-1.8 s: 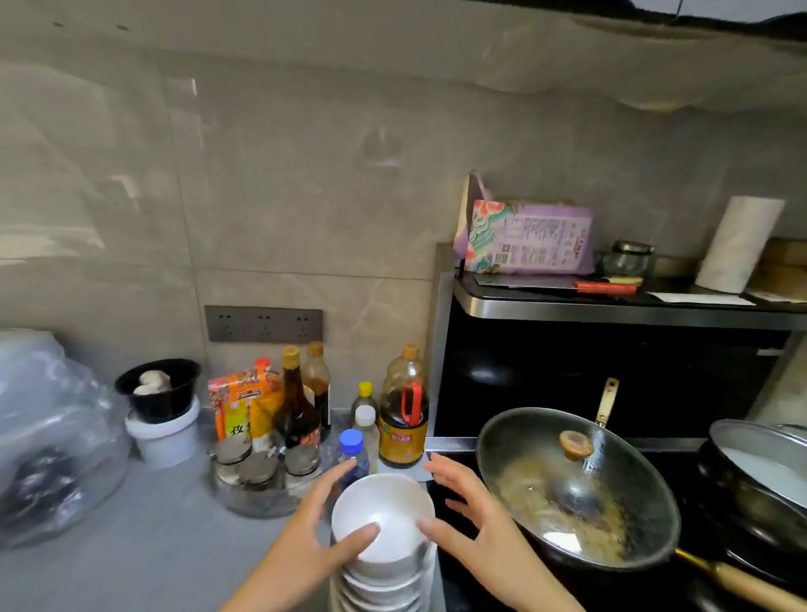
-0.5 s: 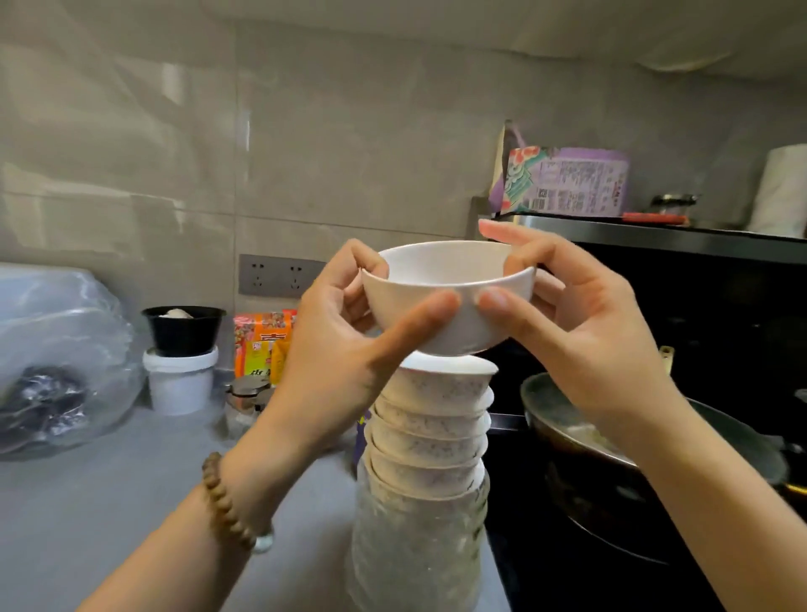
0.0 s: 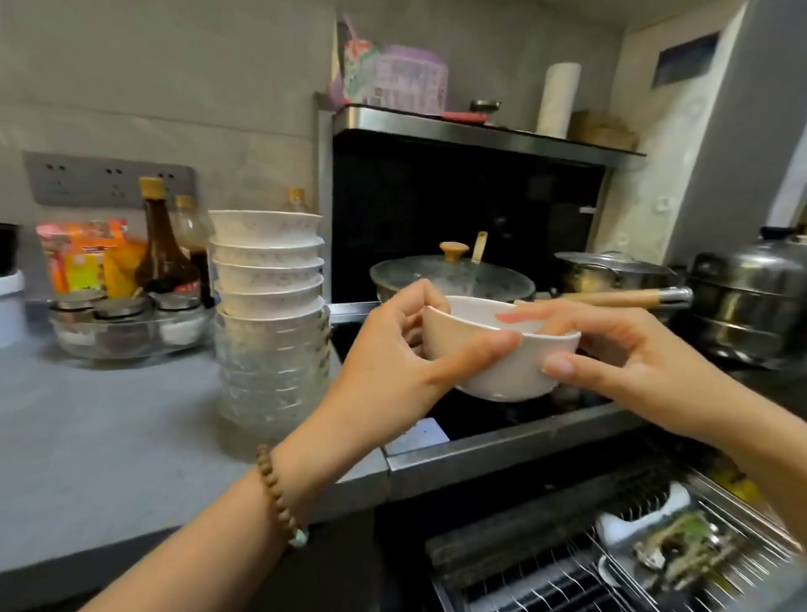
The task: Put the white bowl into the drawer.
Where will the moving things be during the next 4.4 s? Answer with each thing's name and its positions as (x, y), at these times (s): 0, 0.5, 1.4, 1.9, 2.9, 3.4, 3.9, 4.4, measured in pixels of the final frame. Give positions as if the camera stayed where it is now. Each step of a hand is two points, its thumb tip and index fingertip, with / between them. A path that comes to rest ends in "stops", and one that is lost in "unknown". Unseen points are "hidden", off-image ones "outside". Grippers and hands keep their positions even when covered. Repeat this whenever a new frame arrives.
plain white bowl: (499, 350) (600, 515) (555, 564) (553, 579) (558, 560) (561, 552) stops
left hand: (519, 343)/(449, 340) (618, 469)/(603, 482) (585, 560)/(554, 519) (584, 575)/(557, 537) (583, 549)/(559, 520) (588, 429)/(564, 352) (306, 280)/(289, 197) (244, 221)/(240, 196)
right hand: (551, 366)/(512, 357) (637, 501)/(624, 508) (569, 516)/(562, 519) (567, 533)/(560, 537) (607, 505)/(605, 496) (603, 423)/(590, 364) (340, 290)/(357, 223) (268, 238)/(276, 189)

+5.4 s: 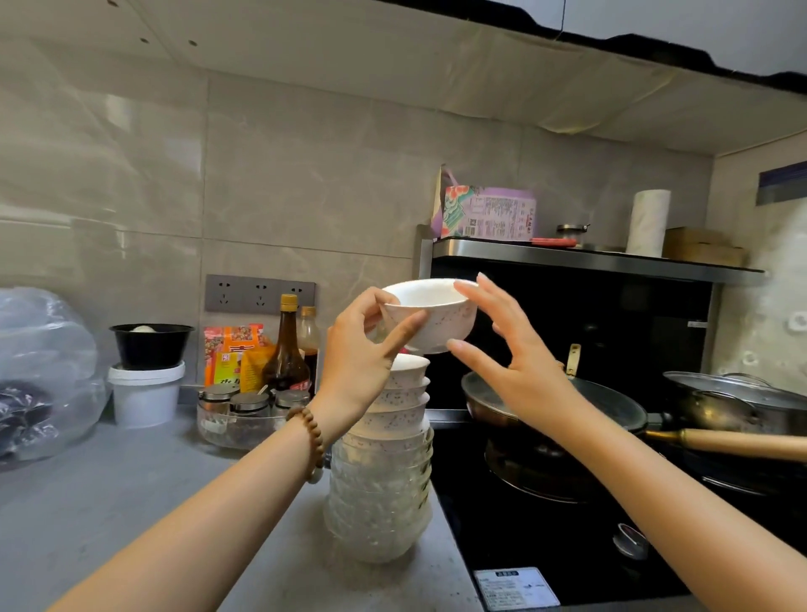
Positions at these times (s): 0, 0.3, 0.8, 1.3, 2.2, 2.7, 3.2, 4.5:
white floral bowl: (429, 315) (560, 379) outside outside outside outside outside hidden
left hand: (424, 313)/(406, 313) (547, 363)/(529, 364) outside outside outside outside outside (525, 446)/(493, 349)
right hand: (450, 341)/(456, 278) (591, 386)/(573, 348) outside outside outside outside outside (545, 458)/(542, 392)

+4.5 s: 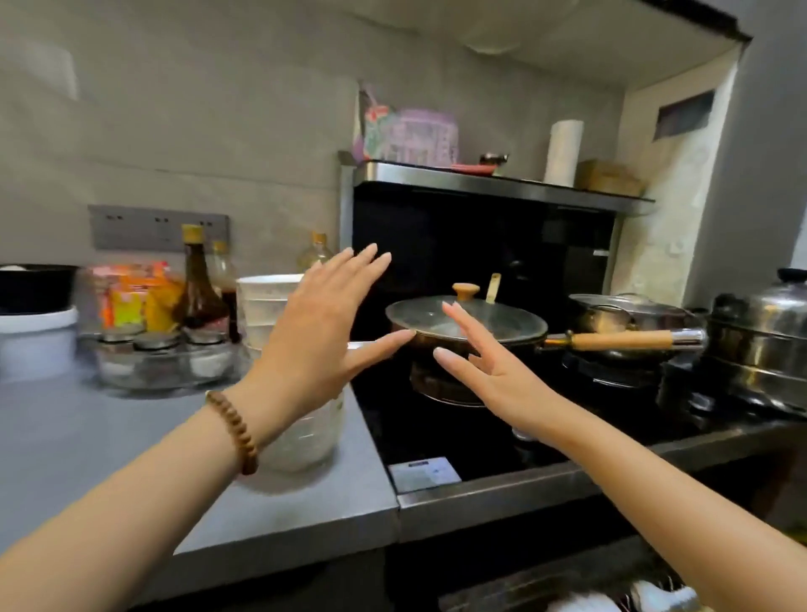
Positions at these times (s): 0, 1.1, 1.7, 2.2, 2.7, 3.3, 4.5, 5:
white floral bowl: (267, 288) (301, 289) (452, 302) (605, 514) outside outside outside outside
left hand: (412, 332)/(389, 251) (281, 277)/(275, 289) (431, 272)/(420, 283) (623, 523)/(580, 474) outside/(582, 587) outside/(542, 592) outside/(534, 607) outside/(573, 559)
right hand: (437, 349)/(442, 295) (302, 290)/(302, 256) (480, 289)/(459, 275) (631, 495)/(599, 498) (592, 597)/(574, 604) (577, 577)/(570, 594) (576, 591)/(565, 605) (641, 551)/(619, 535)

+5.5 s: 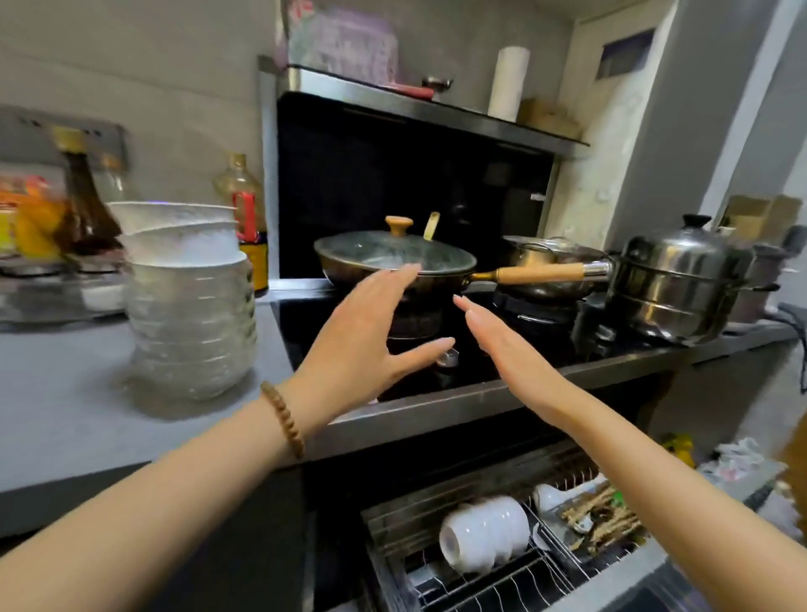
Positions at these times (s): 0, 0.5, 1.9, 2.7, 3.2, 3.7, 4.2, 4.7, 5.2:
white floral bowl: (173, 217) (173, 217) (370, 260) (478, 499) (454, 528) (452, 534) (454, 540) (452, 541) (452, 546)
left hand: (453, 342)/(422, 258) (156, 234)/(132, 179) (358, 225)/(352, 222) (493, 519)/(469, 465) (474, 558)/(446, 502) (465, 566)/(437, 506) (472, 570)/(447, 517) (461, 560)/(434, 514) (477, 508)/(464, 493)
right hand: (467, 311)/(451, 289) (229, 238)/(257, 194) (391, 233)/(370, 248) (486, 468)/(468, 483) (469, 486)/(458, 505) (466, 498)/(457, 503) (464, 501)/(455, 514) (462, 502)/(455, 518) (509, 466)/(499, 452)

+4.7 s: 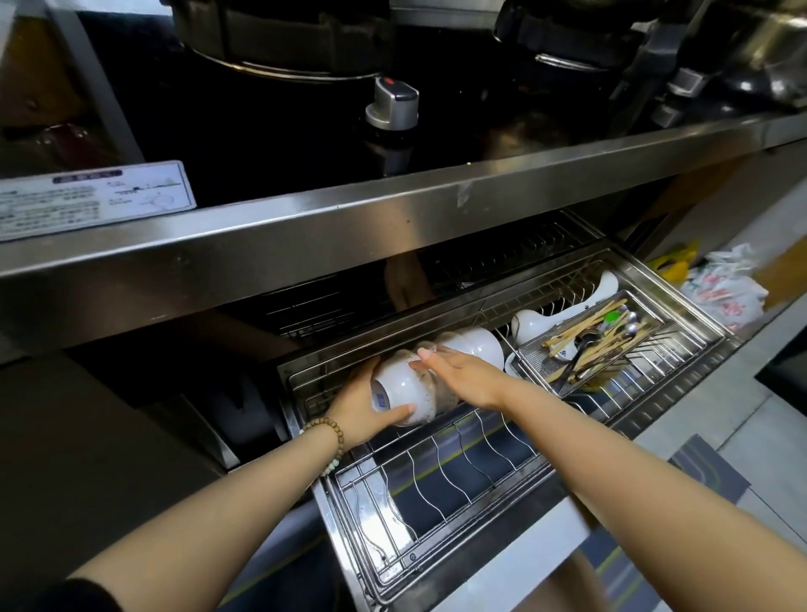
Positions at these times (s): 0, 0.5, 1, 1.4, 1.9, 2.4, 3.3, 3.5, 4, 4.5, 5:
white floral bowl: hidden hidden hidden hidden hidden hidden (409, 416) (410, 408) (364, 398) (370, 394) (383, 403)
left hand: (415, 410)/(384, 356) (436, 377)/(418, 349) unknown
right hand: (419, 349)/(409, 361) (498, 320)/(480, 293) unknown

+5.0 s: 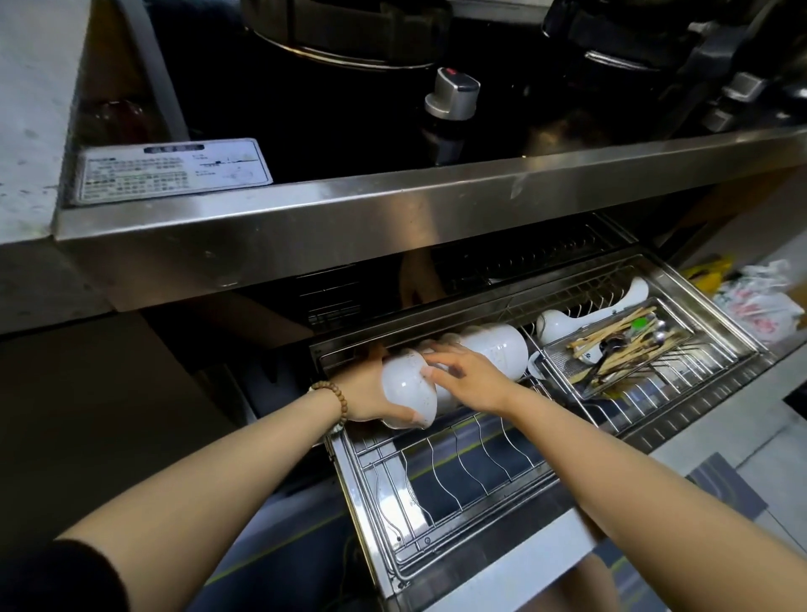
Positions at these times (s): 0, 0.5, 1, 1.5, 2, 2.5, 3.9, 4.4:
left hand: (419, 417)/(408, 372) (416, 399)/(388, 357) (418, 389)/(385, 350) (468, 374)/(436, 313) unknown
right hand: (421, 368)/(415, 358) (428, 356)/(418, 352) (427, 363)/(420, 356) (535, 314)/(516, 270) unknown

